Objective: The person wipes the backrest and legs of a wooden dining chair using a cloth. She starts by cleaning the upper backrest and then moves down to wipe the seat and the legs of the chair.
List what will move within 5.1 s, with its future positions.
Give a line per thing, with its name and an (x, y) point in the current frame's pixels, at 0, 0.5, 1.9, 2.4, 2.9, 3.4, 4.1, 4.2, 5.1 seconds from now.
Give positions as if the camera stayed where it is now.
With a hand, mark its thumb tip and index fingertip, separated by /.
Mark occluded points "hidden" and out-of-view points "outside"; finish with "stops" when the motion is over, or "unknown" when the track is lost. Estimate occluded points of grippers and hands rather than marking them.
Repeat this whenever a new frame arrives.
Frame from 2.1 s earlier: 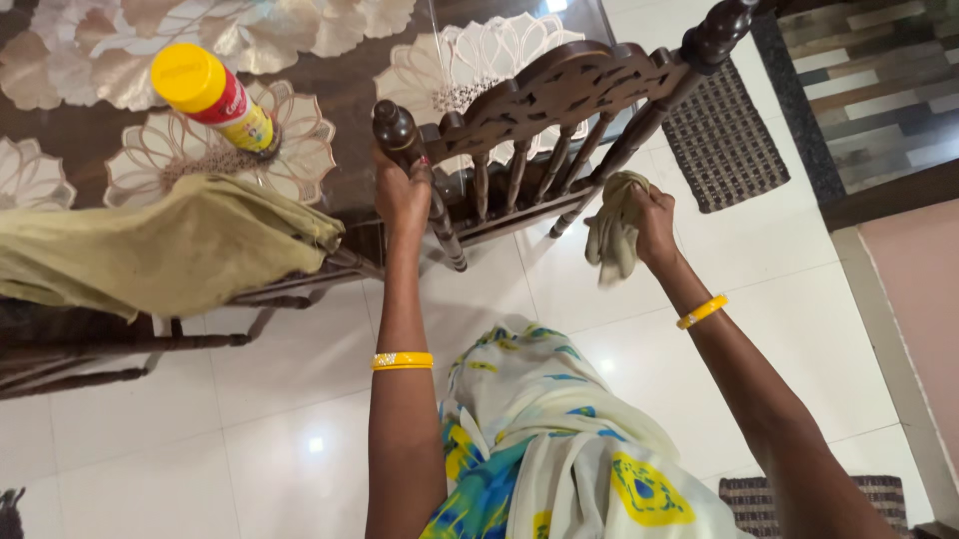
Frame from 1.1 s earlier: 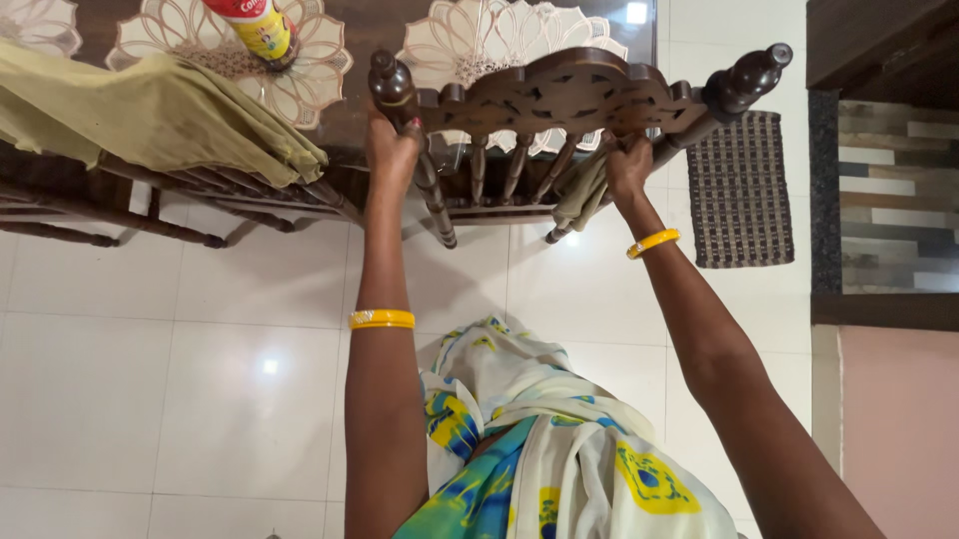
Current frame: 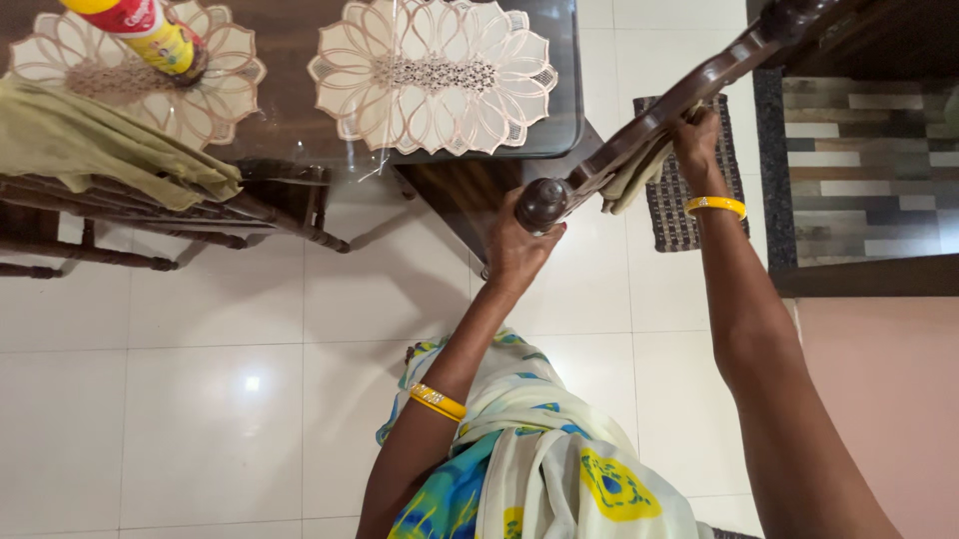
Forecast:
dark wooden dining chair: (562, 177) (599, 191) (625, 156) (551, 202) stops
olive-green cleaning cloth: (637, 171) (741, 121) (783, 201) (655, 284) (569, 250) (580, 248) (586, 234) (587, 236) (564, 297)
left hand: (564, 224)/(536, 188) (564, 258)/(552, 201) (677, 241)/(660, 187) (547, 273)/(547, 264) (518, 249)/(509, 238) (491, 235)/(491, 231) (487, 230)/(490, 224) (488, 232)/(489, 226) (511, 293)/(529, 284)
right hand: (667, 110)/(667, 104) (726, 117)/(712, 112) (862, 189)/(837, 176) (686, 262)/(666, 266) (604, 231)/(598, 231) (555, 262)/(577, 249) (564, 244)/(586, 235) (563, 245)/(589, 238) (551, 292)/(555, 278)

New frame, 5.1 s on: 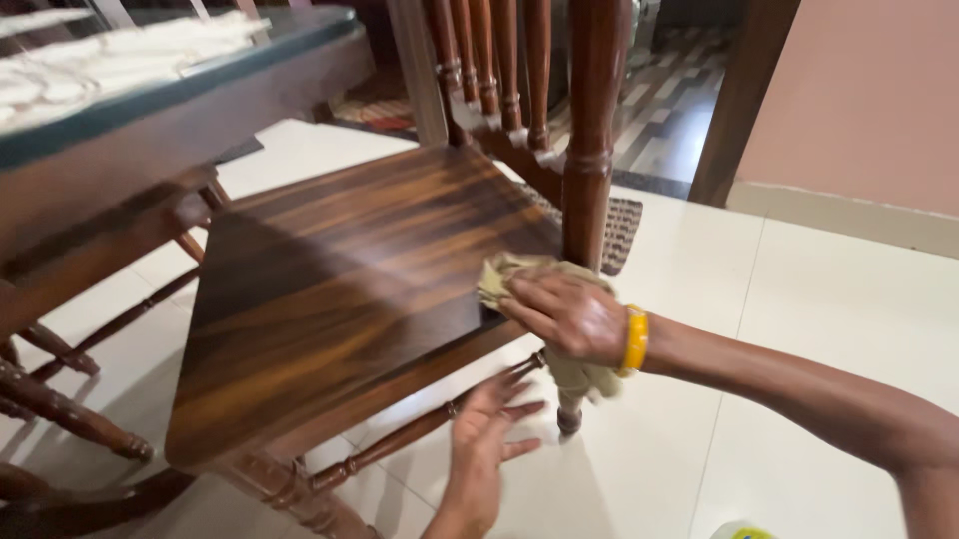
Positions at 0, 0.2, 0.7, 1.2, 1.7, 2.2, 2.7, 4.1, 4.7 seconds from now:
olive-green cleaning cloth: (547, 299) (606, 264) (611, 217) (599, 228) (594, 233) (608, 236) (592, 280) (572, 278) (338, 421)
left hand: (505, 405)/(506, 369) (521, 355)/(528, 322) (535, 301)/(516, 268) (512, 292)/(509, 268) (511, 292)/(511, 269) (518, 290)/(515, 268) (519, 281)/(516, 262) (461, 341)/(427, 291) (220, 354)/(212, 326)
right hand: (530, 323)/(505, 297) (564, 276)/(547, 224) (565, 178)/(572, 167) (572, 193)/(556, 175) (580, 214)/(578, 182) (630, 115)/(592, 116) (600, 222)/(628, 175) (554, 286)/(541, 255) (279, 466)/(244, 433)

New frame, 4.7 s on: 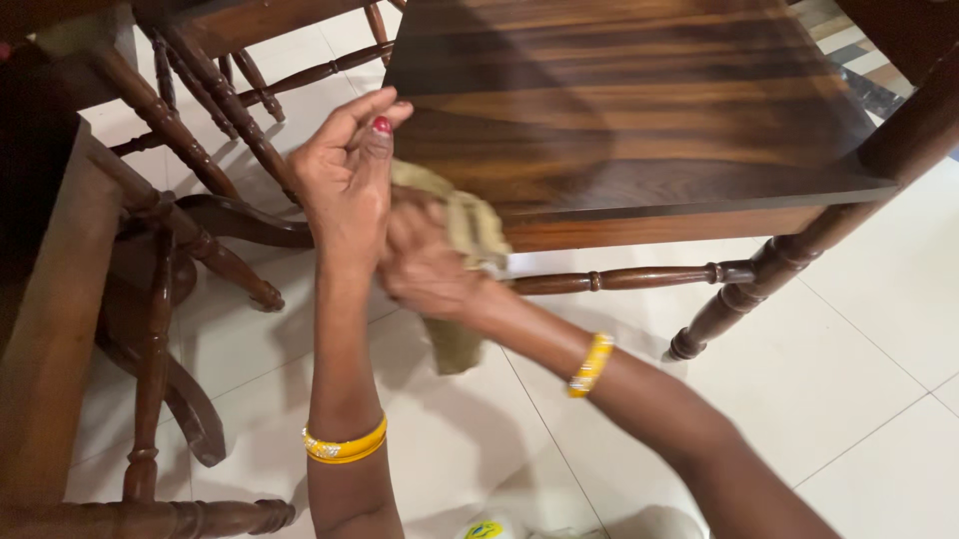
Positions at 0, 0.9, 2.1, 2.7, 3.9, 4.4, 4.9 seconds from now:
olive-green cleaning cloth: (457, 247) (724, 277) (693, 285) (570, 292) (519, 295) (504, 314) (504, 315)
left hand: (389, 118)/(390, 86) (573, 196)/(544, 144) (566, 207)/(540, 158) (580, 207)/(545, 161) (517, 193)/(513, 155) (533, 201)/(533, 141) (532, 203)/(529, 128)
right hand: (394, 261)/(377, 216) (705, 301)/(695, 280) (677, 284)/(679, 246) (480, 301)/(481, 274) (472, 299)/(467, 276) (495, 301)/(494, 266) (479, 264)/(475, 250)

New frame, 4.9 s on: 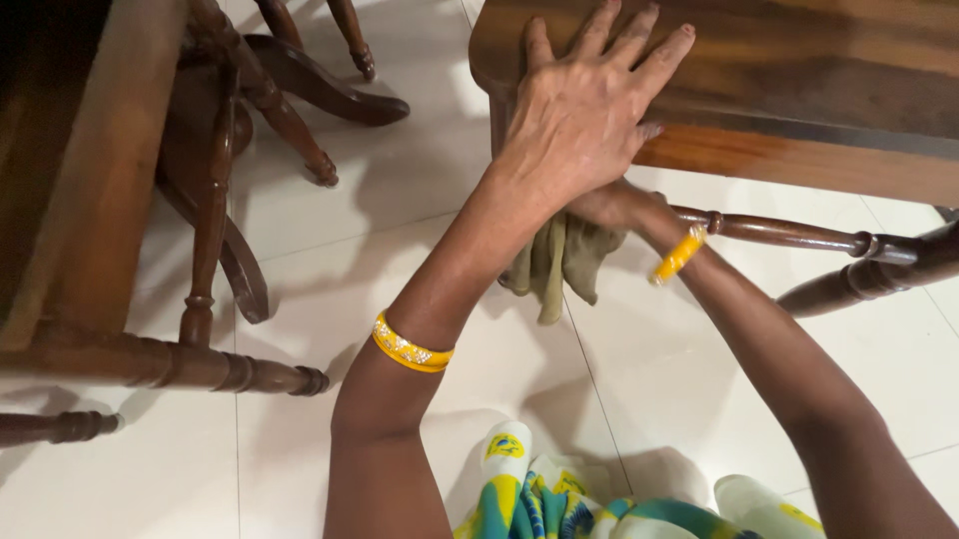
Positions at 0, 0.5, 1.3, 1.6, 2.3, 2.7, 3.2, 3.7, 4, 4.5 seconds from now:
dark wooden dining chair: (749, 75) (749, 75) (749, 75) (749, 75) (749, 75) (749, 75) (749, 75) (749, 75) (749, 75) (704, 119)
olive-green cleaning cloth: (557, 252) (554, 254) (555, 227) (540, 281) (571, 275) (547, 295) (531, 314) (538, 319) (530, 311) (521, 299)
left hand: (647, 127)/(682, 25) (640, 123)/(657, 31) (604, 116)/(625, 44) (617, 90)/(640, 37) (637, 83)/(663, 40) (642, 95)/(662, 58) (648, 82)/(673, 66) (657, 97)/(682, 74) (633, 91)/(685, 61) (572, 164)/(520, 104)
right hand: (546, 191)/(542, 175) (567, 238)/(544, 210) (546, 260)/(542, 250) (503, 252)/(490, 237) (592, 257)/(590, 236) (562, 200)/(550, 189) (555, 249)/(540, 252) (539, 235)/(539, 217) (545, 255)/(535, 259) (538, 309)/(520, 291)

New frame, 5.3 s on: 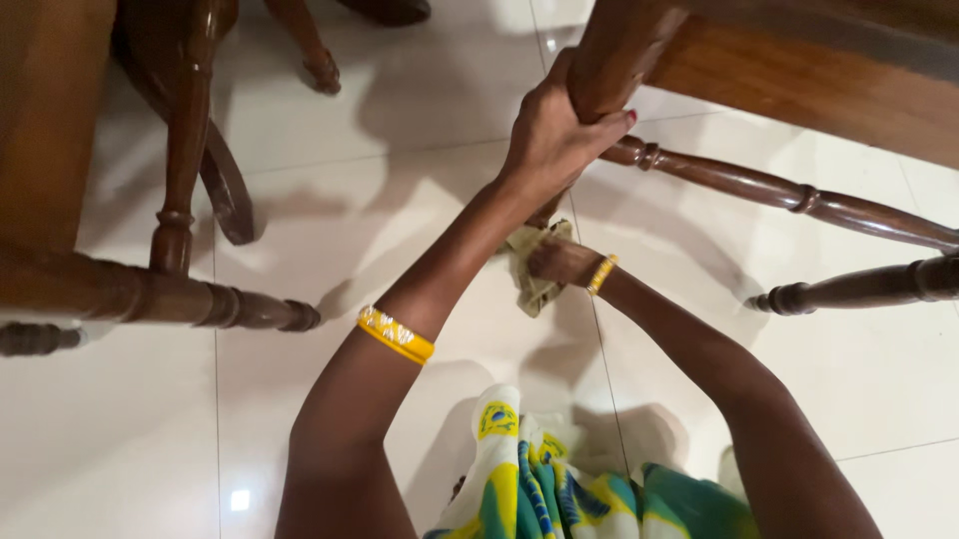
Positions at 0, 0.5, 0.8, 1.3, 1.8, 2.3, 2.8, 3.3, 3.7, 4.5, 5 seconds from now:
dark wooden dining chair: (809, 52) (851, 30) stops
olive-green cleaning cloth: (535, 265) (552, 253) (555, 291) (553, 282) (551, 251) (540, 245) (531, 247) (526, 262) (632, 214) (566, 183) (772, 198)
left hand: (626, 116)/(598, 64) (560, 107)/(567, 64) (664, 157)/(584, 17) (616, 93)/(689, 13) (625, 78)/(694, 17) (644, 89)/(692, 37) (608, 46)/outside (620, 45)/outside (591, 17)/outside (567, 30)/outside (569, 36)/outside
right hand: (541, 265)/(534, 259) (576, 271)/(560, 259) (514, 236)/(510, 225) (511, 232)/(507, 226) (537, 264)/(534, 254) (540, 275)/(530, 266) (555, 280)/(531, 259) (518, 203)/(518, 204) (631, 220)/(636, 176) (559, 178)/(565, 138) (765, 172)/(778, 131)

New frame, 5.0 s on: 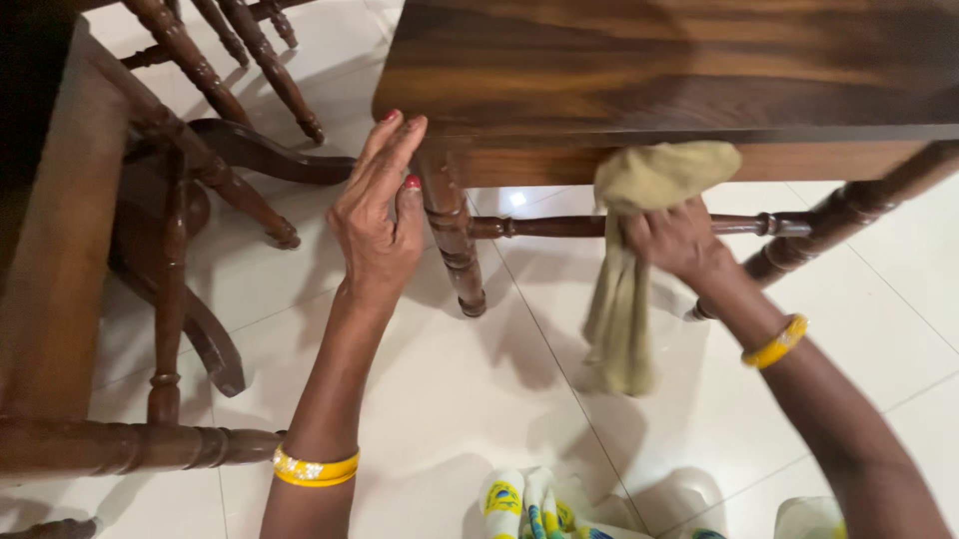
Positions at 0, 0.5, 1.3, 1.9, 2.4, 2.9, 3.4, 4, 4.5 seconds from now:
dark wooden dining chair: (659, 67) (659, 67) (659, 67) (605, 56) (608, 59) (594, 72) (602, 64) (599, 42) (604, 58)
olive-green cleaning cloth: (637, 225) (486, 203) (787, 199) (795, 288) (750, 289) (739, 275) (742, 324) (759, 263) (839, 288)
left hand: (410, 174)/(420, 120) (421, 157)/(427, 118) (711, 148)/(764, 113) (690, 268)/(667, 249) (690, 256)/(667, 240) (681, 217)/(669, 203) (689, 218)/(664, 230) stops
right hand: (626, 206)/(617, 176) (484, 220)/(466, 193) (794, 187)/(818, 162) (835, 224)/(821, 208) (861, 224)/(823, 208) (745, 280)/(748, 255) (744, 260)/(751, 248) (817, 265)/(775, 220) (868, 234)/(849, 213)

